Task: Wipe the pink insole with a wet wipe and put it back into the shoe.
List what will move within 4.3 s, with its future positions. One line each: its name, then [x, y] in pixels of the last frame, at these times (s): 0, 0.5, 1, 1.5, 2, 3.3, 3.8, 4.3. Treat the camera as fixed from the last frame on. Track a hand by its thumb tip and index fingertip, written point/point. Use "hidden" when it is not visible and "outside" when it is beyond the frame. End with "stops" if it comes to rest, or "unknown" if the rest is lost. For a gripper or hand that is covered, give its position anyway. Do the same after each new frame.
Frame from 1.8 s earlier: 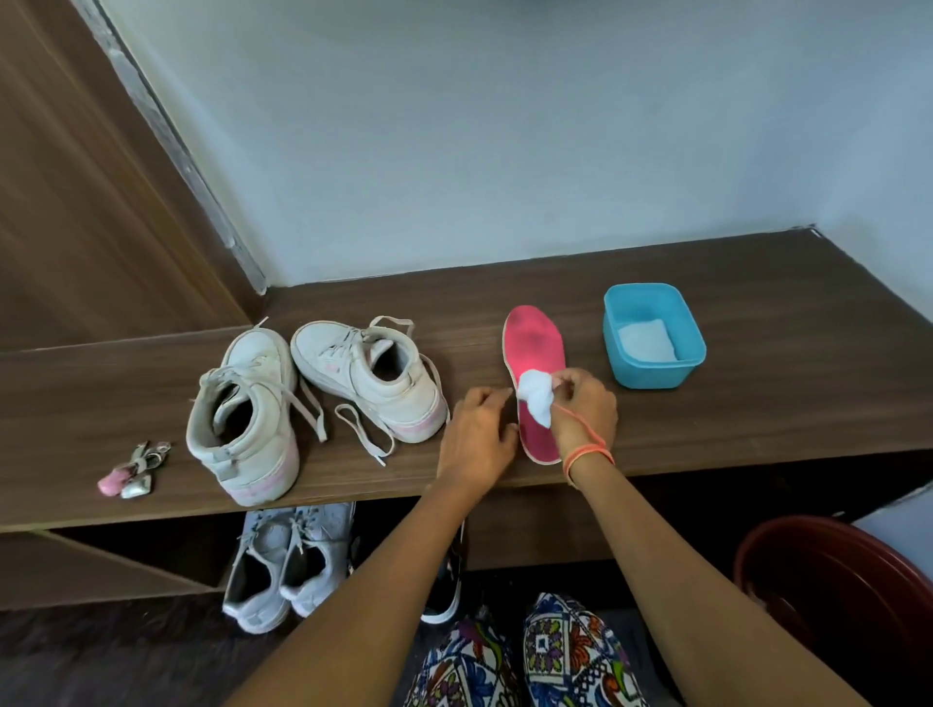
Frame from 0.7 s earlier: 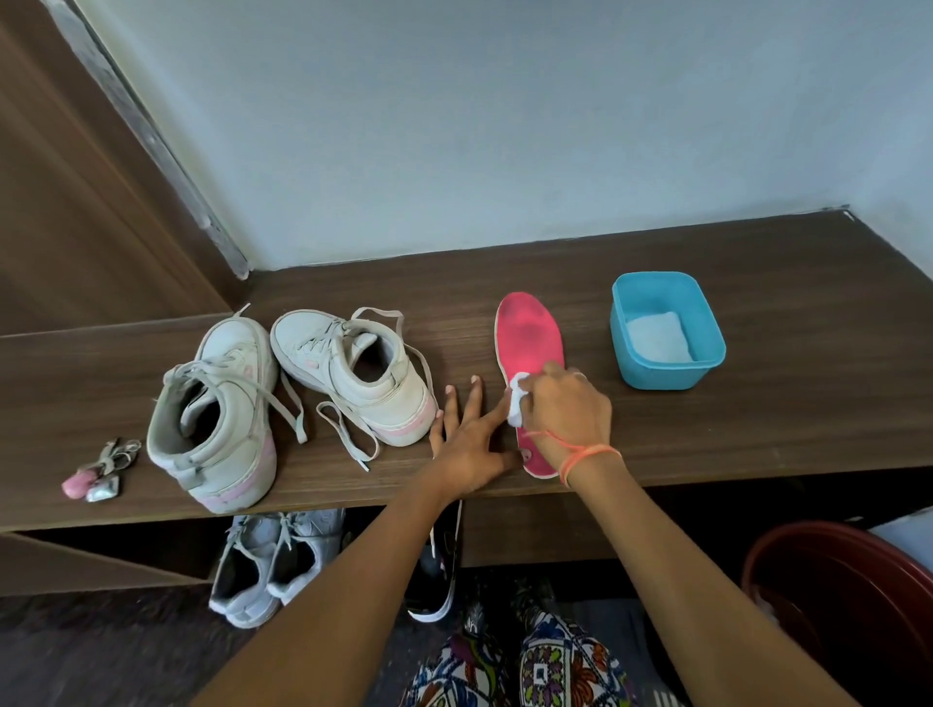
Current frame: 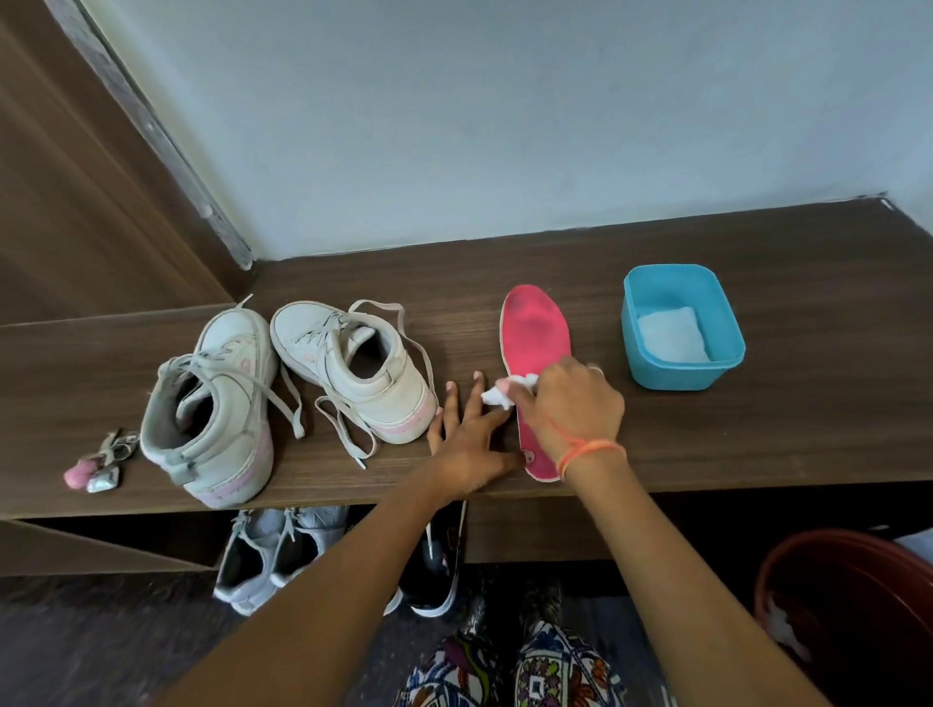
white wet wipe: [509, 389] [534, 375] [546, 438] [556, 407] [539, 392] hidden [531, 336] [540, 331]
right hand: [519, 380]/[543, 389] [547, 351]/[542, 345] [551, 415]/[551, 399] [568, 394]/[559, 384] [550, 373]/[549, 366] unknown

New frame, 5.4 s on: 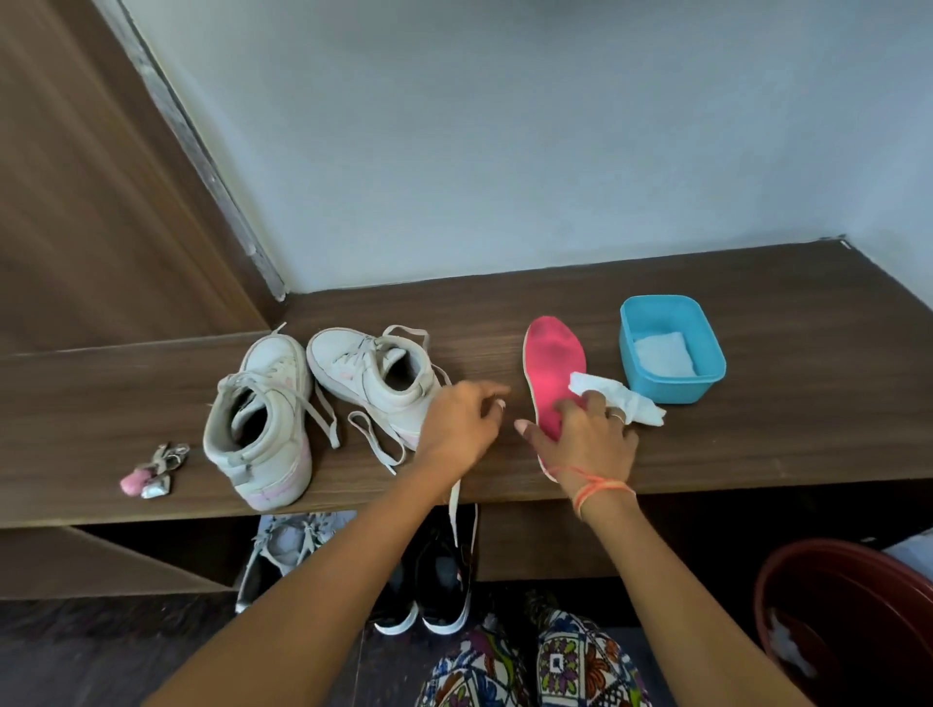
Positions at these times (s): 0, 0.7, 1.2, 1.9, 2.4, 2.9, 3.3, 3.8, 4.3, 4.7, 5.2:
pink insole: [553, 391] [524, 375] [510, 354] [401, 364] [400, 375] [416, 359] [397, 380] [467, 370] [494, 387] [500, 385] hidden
white high-top sneaker with pink heel: [376, 382] [395, 386] [395, 387] [399, 394] [408, 397] [406, 401] [407, 402] [411, 402] [403, 404] stops
left hand: [492, 392]/[501, 375] [386, 353]/[368, 331] [387, 345]/[371, 333] [389, 342]/[376, 348] [398, 342]/[387, 347] [389, 346]/[382, 349] [387, 341]/[381, 347] [399, 348]/[386, 350] [396, 346]/[380, 348] [399, 345]/[386, 354] [381, 345]/[381, 343]
right hand: [519, 421]/[558, 411] [523, 351]/[522, 366] [504, 356]/[505, 336] [427, 334]/[430, 328] [421, 346]/[426, 337] [430, 361]/[436, 360] [398, 348]/[405, 348] [424, 393]/[443, 350] [399, 373]/[415, 361] [381, 408]/[407, 379] [393, 357]/[398, 363]

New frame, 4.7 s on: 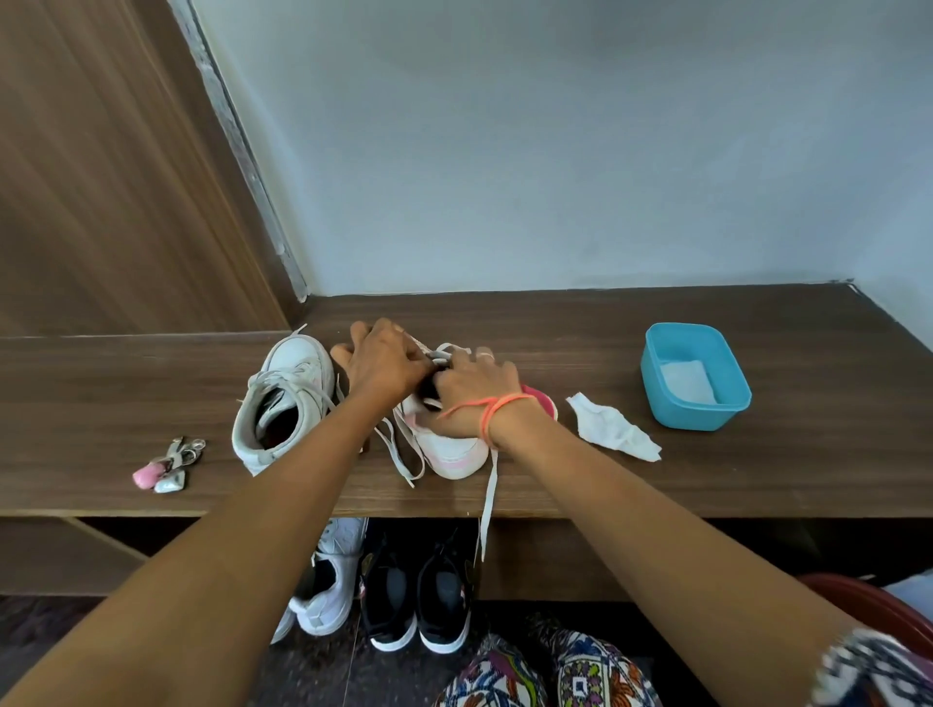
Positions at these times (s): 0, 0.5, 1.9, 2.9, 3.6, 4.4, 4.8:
pink insole: [536, 401] hidden hidden hidden [462, 421] stops
white high-top sneaker with pink heel: [433, 414] [432, 415] [444, 412] [447, 418] [450, 417] [450, 424] [447, 424]
left hand: [433, 355]/[420, 363] [416, 354]/[417, 351] [423, 362]/[434, 364] [446, 375]/[441, 389] [421, 440]/[417, 417] [365, 287]/[371, 316] [360, 271]/[361, 305]
right hand: [418, 417]/[440, 389] [437, 366]/[437, 372] [437, 396]/[438, 394] [461, 486]/[485, 449] [483, 380]/[471, 396] [523, 213]/[495, 234] [428, 188]/[426, 218]

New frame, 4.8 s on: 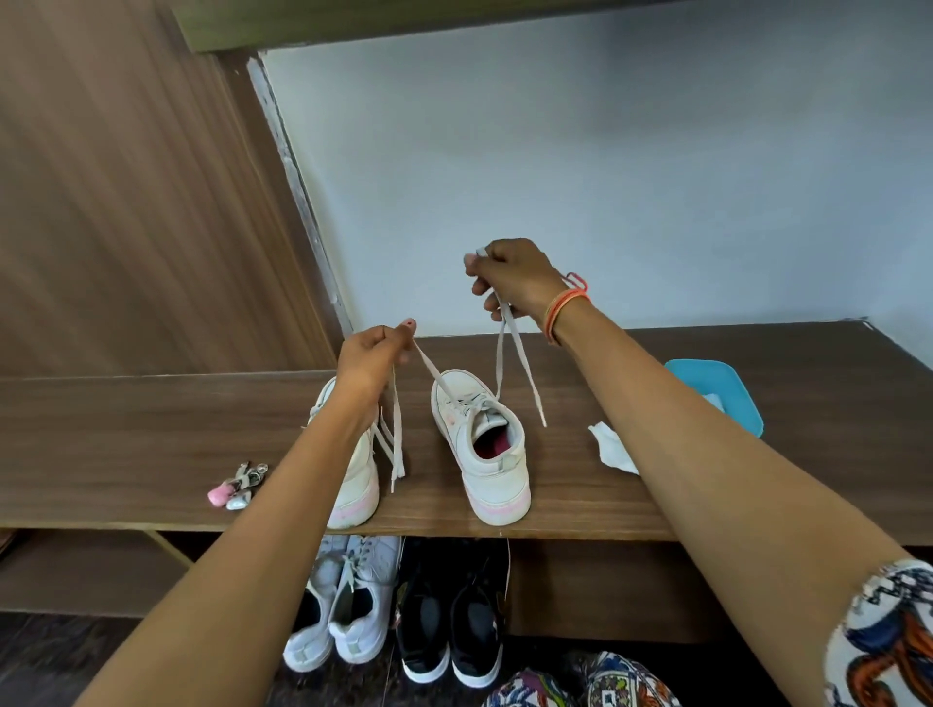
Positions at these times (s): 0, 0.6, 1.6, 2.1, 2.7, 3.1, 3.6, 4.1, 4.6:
left hand: [410, 317]/[411, 344] [394, 298]/[422, 321] [417, 302]/[434, 337] [431, 328]/[453, 350] [423, 323]/[435, 350] [393, 319]/[406, 341] [391, 328]/[402, 351] [420, 330]/[417, 348] [397, 332]/[408, 341]
right hand: [466, 251]/[465, 275] [455, 276]/[425, 276] [422, 346]/[431, 343] [437, 266]/[445, 312] [472, 333]/[488, 345] [461, 355]/[461, 357] [476, 339]/[462, 325] [449, 348]/[454, 336] [453, 339]/[472, 364]

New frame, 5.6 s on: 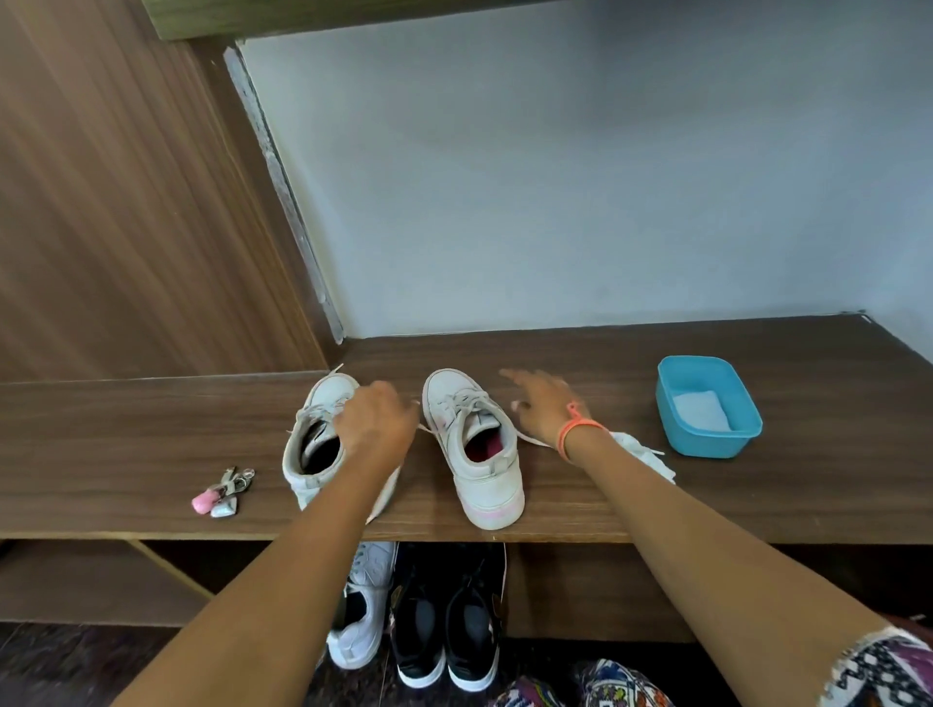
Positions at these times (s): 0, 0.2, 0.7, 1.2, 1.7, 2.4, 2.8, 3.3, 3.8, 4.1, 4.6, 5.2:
white high-top sneaker with pink heel: [475, 446] [475, 446] [476, 446] [488, 442] stops
left hand: [407, 400]/[380, 401] [437, 416]/[424, 393] [428, 404]/[433, 412] [383, 402]/[396, 409] [391, 352]/[397, 366] [439, 289]/[444, 306] [466, 352]/[474, 353] [483, 375]/[483, 387] [462, 371]/[470, 388] [459, 369]/[468, 384] [467, 375]/[480, 380] [450, 371]/[467, 378]
right hand: [515, 401]/[501, 369] [500, 397]/[468, 379] [477, 389]/[482, 399] [535, 384]/[543, 402] [536, 326]/[532, 348] [440, 374]/[445, 382] [476, 344]/[476, 371] [474, 357]/[489, 350] [480, 377]/[474, 374] [484, 375]/[472, 362] [497, 378]/[474, 370] [503, 357]/[499, 355]

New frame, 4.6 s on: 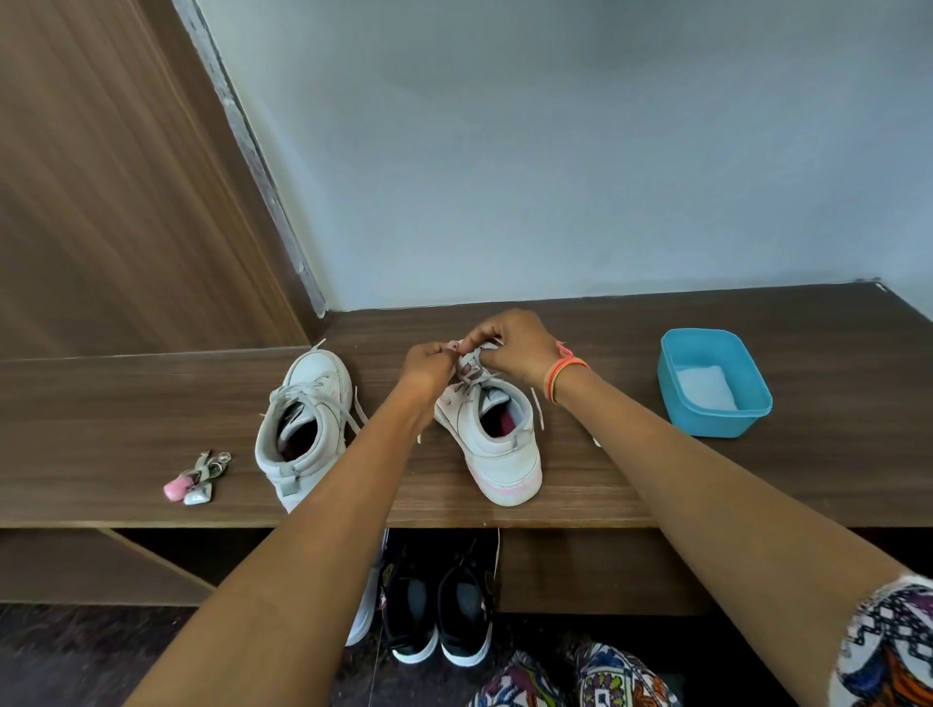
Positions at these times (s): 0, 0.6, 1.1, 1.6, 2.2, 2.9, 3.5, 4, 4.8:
left hand: [455, 352]/[469, 357] [437, 347]/[454, 355] [385, 376]/[389, 384] [393, 346]/[402, 350] [432, 296]/[434, 288] [473, 354]/[476, 367] [469, 354]/[467, 371] [460, 362]/[467, 373] [428, 383]/[415, 390]
right hand: [487, 355]/[462, 347] [494, 332]/[490, 330] [555, 352]/[545, 359] [513, 315]/[509, 321] [460, 346]/[469, 367] [474, 334]/[475, 336] [479, 359]/[473, 355] [492, 361]/[466, 350] [525, 363]/[503, 365]

